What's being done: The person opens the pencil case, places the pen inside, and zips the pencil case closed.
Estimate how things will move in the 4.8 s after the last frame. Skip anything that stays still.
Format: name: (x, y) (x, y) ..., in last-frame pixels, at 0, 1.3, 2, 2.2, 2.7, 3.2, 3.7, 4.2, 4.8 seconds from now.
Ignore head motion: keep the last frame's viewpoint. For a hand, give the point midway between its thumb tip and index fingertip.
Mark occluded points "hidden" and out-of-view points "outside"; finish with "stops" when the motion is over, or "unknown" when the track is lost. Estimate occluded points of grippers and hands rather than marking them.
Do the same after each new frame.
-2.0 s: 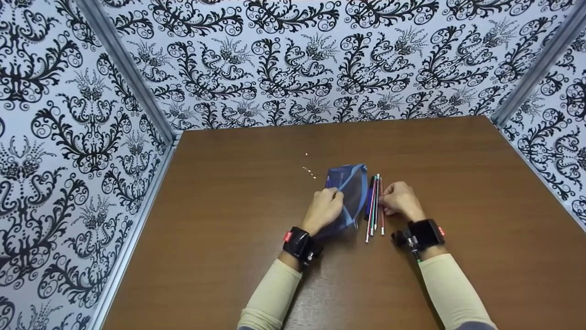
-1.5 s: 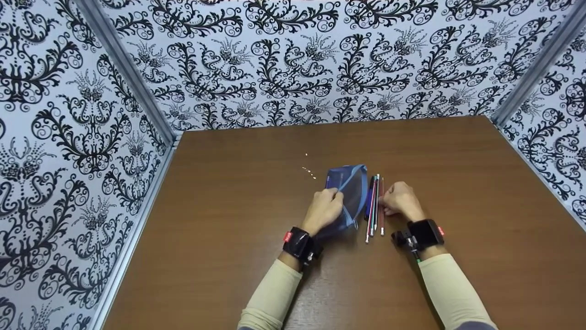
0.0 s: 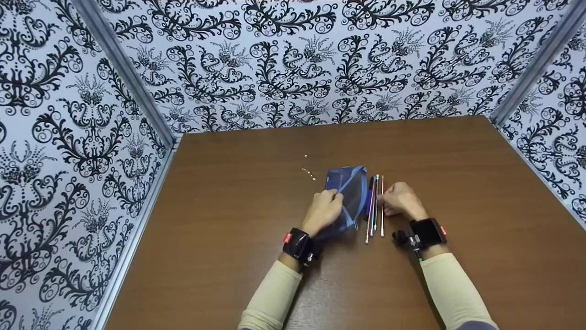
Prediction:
red and white striped pencil: (383, 205) (384, 193) (385, 189) (385, 188) (384, 185) (383, 184) (384, 182) stops
right hand: (384, 203) (387, 189) (387, 185) (388, 184) (388, 182) (388, 181) (388, 179) stops

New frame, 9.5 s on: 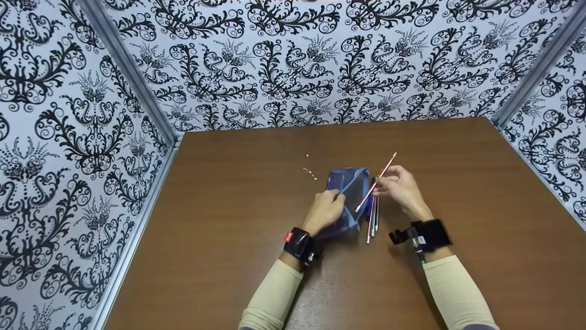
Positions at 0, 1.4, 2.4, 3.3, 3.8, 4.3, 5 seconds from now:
red and white striped pencil: (376, 182) (370, 186) (368, 190) (366, 191) stops
right hand: (382, 179) (376, 184) (374, 188) (371, 189) (368, 192) (368, 190) (382, 186)

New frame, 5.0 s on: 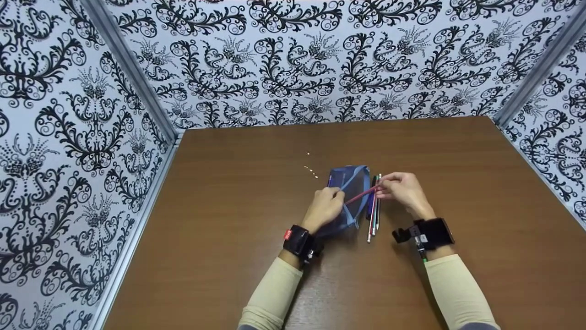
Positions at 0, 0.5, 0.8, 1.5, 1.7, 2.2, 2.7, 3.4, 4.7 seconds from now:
right hand: (383, 184) (387, 185) (387, 183) (387, 179) (388, 178) (380, 182) (376, 181) (371, 183) (378, 198)

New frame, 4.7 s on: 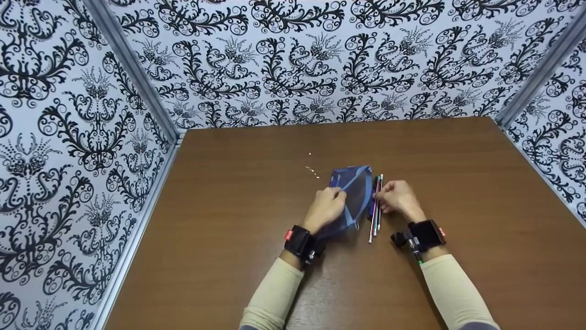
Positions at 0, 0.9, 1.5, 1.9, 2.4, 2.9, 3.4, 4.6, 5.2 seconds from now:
red and white striped pencil: (375, 211) (378, 211) (381, 212) (381, 210) (381, 209) (381, 207) (381, 205) (381, 197) (380, 194)
right hand: (379, 199) (380, 204) (382, 203) (381, 198) (381, 196) (382, 193) (380, 192) (385, 184) (384, 181)

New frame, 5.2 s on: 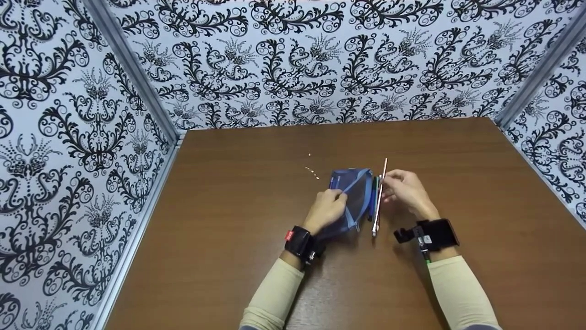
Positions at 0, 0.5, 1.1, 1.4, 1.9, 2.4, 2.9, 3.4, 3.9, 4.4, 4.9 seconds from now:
red and white striped pencil: (380, 194) (381, 192) (383, 188) (385, 186) (386, 183) (382, 183) (377, 184) (372, 186) (370, 188) stops
right hand: (384, 182) (387, 179) (391, 176) (392, 175) (394, 173) (391, 174) (387, 175) (381, 178) (378, 181) (374, 183) (373, 184)

